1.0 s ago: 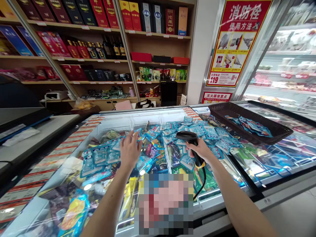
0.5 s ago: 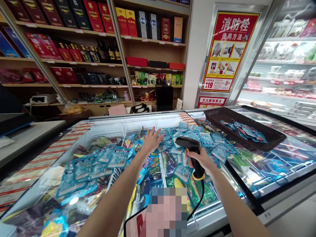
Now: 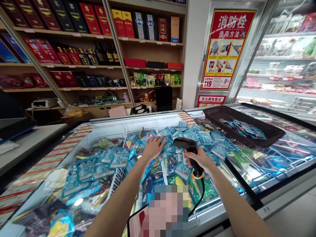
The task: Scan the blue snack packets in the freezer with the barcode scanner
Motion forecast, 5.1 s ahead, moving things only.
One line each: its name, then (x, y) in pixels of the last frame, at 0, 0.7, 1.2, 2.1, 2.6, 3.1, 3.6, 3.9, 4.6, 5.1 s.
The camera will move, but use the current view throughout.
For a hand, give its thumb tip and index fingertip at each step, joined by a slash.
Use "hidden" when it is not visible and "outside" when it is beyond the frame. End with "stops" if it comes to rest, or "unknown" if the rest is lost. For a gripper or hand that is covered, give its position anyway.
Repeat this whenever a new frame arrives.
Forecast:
black and yellow barcode scanner: (191, 148) (191, 148) (189, 149) (183, 154) (183, 155) (184, 154) (183, 154) (183, 154) (185, 152) (186, 152)
blue snack packet: (161, 140) (155, 144) (144, 146) (146, 147) (147, 146) (128, 151) (108, 155) (104, 158) stops
blue snack packet: hidden hidden hidden hidden hidden hidden hidden hidden (159, 156) (148, 156)
left hand: (165, 142)/(165, 136) (159, 145)/(155, 140) (141, 147)/(138, 146) (145, 151)/(138, 156) (145, 151)/(138, 156) unknown
right hand: (186, 153)/(185, 154) (187, 155)/(186, 156) (185, 157)/(185, 157) (181, 164)/(181, 164) (181, 165)/(181, 166) (182, 164)/(182, 164) (182, 165)/(182, 164) (182, 164)/(181, 164) (183, 162)/(184, 163) (184, 162)/(184, 163)

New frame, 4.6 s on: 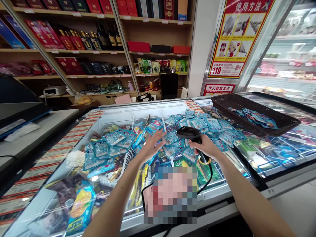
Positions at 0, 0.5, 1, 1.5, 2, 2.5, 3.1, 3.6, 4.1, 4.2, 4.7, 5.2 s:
black and yellow barcode scanner: (193, 136) (194, 136) (193, 136) (193, 136) (190, 137) (190, 136) (185, 132) (180, 134) (176, 134) (174, 134) stops
blue snack packet: (167, 139) (156, 138) (153, 134) (145, 130) (147, 130) stops
left hand: (164, 142)/(167, 134) (161, 140)/(159, 135) (154, 134)/(150, 129) (145, 132)/(141, 130) (150, 133)/(145, 134) (151, 132)/(146, 134) (150, 133)/(146, 132) stops
right hand: (192, 144)/(192, 146) (192, 144)/(192, 145) (191, 144)/(192, 145) (191, 144)/(191, 146) (189, 147)/(189, 147) (188, 145)/(188, 145) (182, 139)/(182, 140) (178, 142)/(180, 142) (174, 141)/(175, 142) stops

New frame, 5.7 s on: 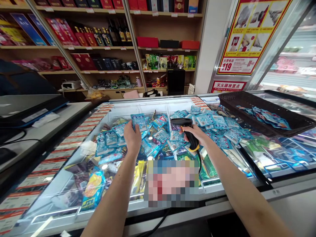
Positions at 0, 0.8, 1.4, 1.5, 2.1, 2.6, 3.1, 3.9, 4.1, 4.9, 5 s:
blue snack packet: (140, 122) (134, 132) (134, 132) (134, 132) (134, 132) (134, 132) (134, 132) (134, 132) hidden hidden hidden
blue snack packet: (161, 136) (161, 136) (156, 136) (154, 136) (152, 129) (155, 127) (154, 125) (151, 125) (148, 124) (139, 137) (139, 138)
left hand: (138, 126)/(136, 123) (164, 139)/(164, 130) (161, 138)/(165, 131) (161, 138)/(163, 131) (155, 128)/(151, 124) (151, 128)/(149, 126) (153, 128)/(150, 127) (151, 127)/(150, 127) (147, 125)/(146, 125) (148, 133)/(150, 131) (147, 133)/(150, 130)
right hand: (183, 129)/(181, 130) (184, 128)/(182, 130) (183, 128)/(182, 130) (183, 128)/(182, 131) (184, 128)/(182, 130) (182, 129)/(181, 130) (177, 134)/(179, 137) (178, 134)/(179, 137) (181, 130)/(181, 133) (184, 128)/(184, 131) (185, 127)/(185, 131)

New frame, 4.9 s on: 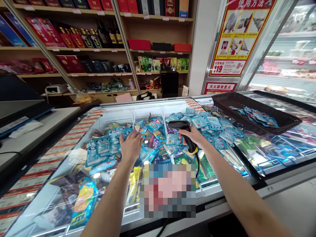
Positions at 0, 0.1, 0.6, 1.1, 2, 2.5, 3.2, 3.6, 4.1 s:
black and yellow barcode scanner: (185, 129) (185, 129) (187, 127) (187, 128) (181, 129) (179, 132) (178, 132) (180, 130) (182, 129)
blue snack packet: (133, 144) (133, 145) (127, 150) (127, 150) (127, 150) (127, 150) (127, 150) (127, 150) hidden
blue snack packet: (173, 139) (173, 139) (173, 140) (160, 134) (144, 129) (145, 129) (145, 129) (142, 127) (122, 134)
left hand: (144, 138)/(146, 136) (143, 138)/(145, 135) (169, 145)/(174, 139) (162, 139)/(159, 134) (143, 130)/(140, 133) (145, 131)/(142, 133) (145, 131)/(143, 132) (141, 129)/(139, 129) (125, 133)/(116, 126)
right hand: (181, 131)/(180, 135) (181, 130)/(181, 134) (182, 129)/(183, 133) (182, 130)/(182, 132) (177, 135)/(178, 138) (176, 138)/(177, 141) (175, 139)/(177, 143) (177, 137)/(178, 140) (178, 134)/(179, 137)

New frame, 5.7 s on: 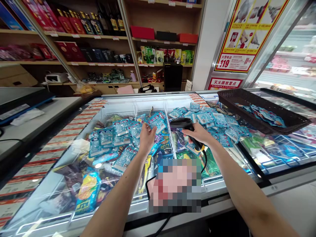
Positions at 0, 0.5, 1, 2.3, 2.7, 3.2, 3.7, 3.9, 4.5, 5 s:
black and yellow barcode scanner: (187, 127) (186, 127) (185, 127) (187, 125) (191, 123) (198, 121) (209, 118) (216, 116) (220, 115) (212, 118)
blue snack packet: (157, 123) (150, 122) (150, 122) (148, 121) (137, 124) (135, 125) (138, 123) stops
blue snack packet: hidden hidden hidden hidden hidden hidden hidden hidden (197, 121) (176, 119)
left hand: (157, 127)/(153, 126) (151, 126)/(147, 125) (151, 125)/(147, 124) (147, 125)/(142, 123) (136, 127)/(126, 116) (144, 128)/(143, 121) (167, 129)/(166, 118) (189, 130)/(187, 114) (204, 132)/(205, 116) (180, 126)/(182, 118)
right hand: (183, 132)/(185, 134) (182, 133)/(184, 135) (183, 133)/(184, 137) (184, 130)/(185, 133) (187, 127)/(187, 130) (193, 123)/(193, 128) (204, 121)/(203, 127) (211, 117)/(208, 123) (214, 115)/(212, 121) (207, 120)/(206, 125)

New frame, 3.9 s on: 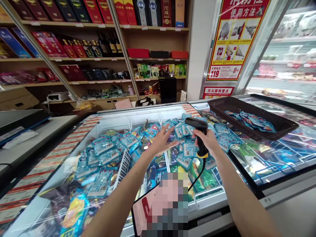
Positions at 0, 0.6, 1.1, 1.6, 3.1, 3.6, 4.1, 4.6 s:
black and yellow barcode scanner: (200, 129) (204, 127) (198, 131) (188, 136) (170, 141) (169, 143) (169, 143) (172, 141)
blue snack packet: hidden (187, 133) (165, 132) (162, 131) (140, 137) (142, 138) (136, 136) (130, 134)
left hand: (177, 143)/(175, 127) (194, 145)/(194, 128) (170, 139)/(172, 132) (163, 137)/(160, 128) (139, 141)/(139, 141) (143, 141)/(141, 142) unknown
right hand: (195, 130)/(194, 136) (198, 128)/(198, 133) (192, 133)/(193, 138) (183, 140)/(186, 145) (167, 149)/(171, 150) (166, 151)/(170, 153) (166, 151)/(170, 153) (169, 148)/(172, 151)

